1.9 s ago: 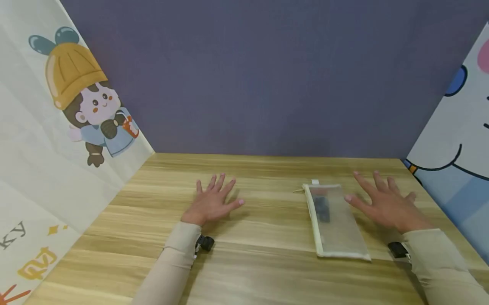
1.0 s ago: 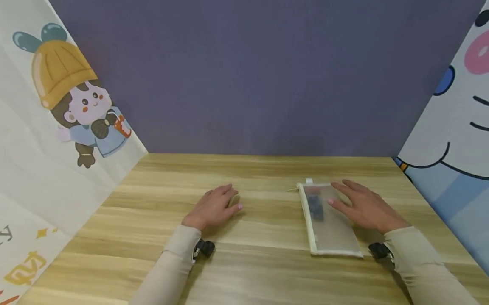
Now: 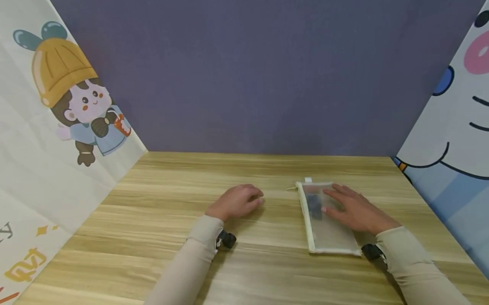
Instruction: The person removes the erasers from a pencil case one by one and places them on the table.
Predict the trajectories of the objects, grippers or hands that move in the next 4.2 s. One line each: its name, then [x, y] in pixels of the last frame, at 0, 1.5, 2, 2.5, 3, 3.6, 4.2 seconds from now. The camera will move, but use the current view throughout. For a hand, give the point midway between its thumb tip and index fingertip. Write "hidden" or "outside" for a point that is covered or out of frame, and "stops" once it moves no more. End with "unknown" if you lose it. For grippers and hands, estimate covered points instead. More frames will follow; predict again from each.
left hand: [265, 199] [290, 194] [293, 193] [297, 195] [297, 194] [297, 197] [295, 193]

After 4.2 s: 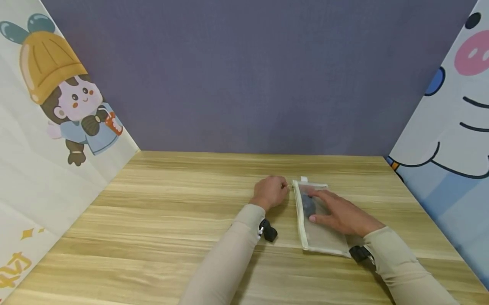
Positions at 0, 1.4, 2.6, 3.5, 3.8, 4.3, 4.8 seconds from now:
left hand: [291, 189] [294, 191] [295, 200] [294, 199] [295, 200] [294, 205] [296, 209]

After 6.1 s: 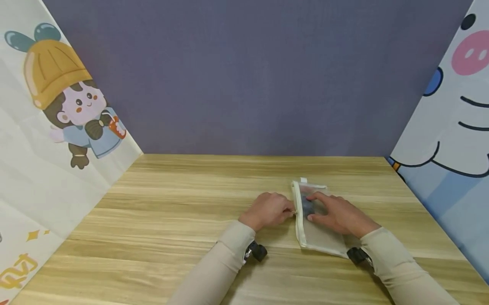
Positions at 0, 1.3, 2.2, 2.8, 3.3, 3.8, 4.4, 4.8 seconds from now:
left hand: [293, 217] [290, 223] [293, 224] [294, 228] [295, 230] [295, 236] stops

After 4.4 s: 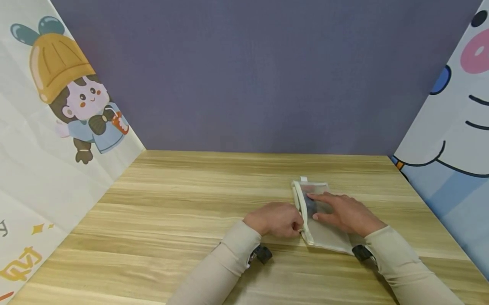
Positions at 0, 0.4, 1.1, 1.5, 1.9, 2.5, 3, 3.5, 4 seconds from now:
left hand: [296, 235] [296, 234] [295, 233] [295, 235] [297, 238] [299, 240] [299, 243] [303, 244] [301, 230]

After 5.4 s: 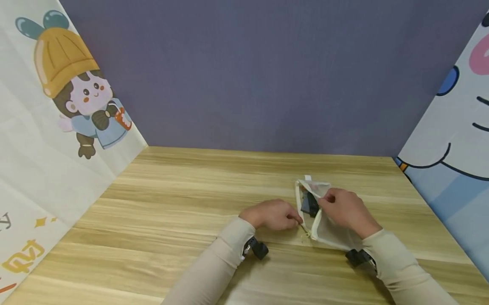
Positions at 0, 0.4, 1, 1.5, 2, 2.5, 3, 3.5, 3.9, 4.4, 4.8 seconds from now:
left hand: [303, 225] [303, 225] [303, 224] [302, 223] [301, 223] [302, 224] [303, 224] [302, 223] [303, 221] [297, 211] [301, 206]
right hand: [325, 205] [330, 203] [336, 200] [332, 197] [334, 195] [332, 195] [332, 197] [330, 195] [329, 197] stops

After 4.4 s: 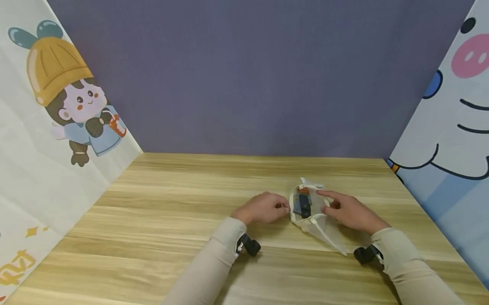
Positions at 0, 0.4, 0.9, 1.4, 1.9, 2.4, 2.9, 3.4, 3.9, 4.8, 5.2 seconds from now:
dark gray eraser: [303, 201] [303, 201] [303, 201] [303, 201] [303, 201] [303, 201] [303, 201] [304, 203] [303, 202] [299, 198] [294, 196]
left hand: [292, 214] [295, 208] [294, 204] [296, 197] [297, 195] [299, 199] [306, 203] [308, 204] stops

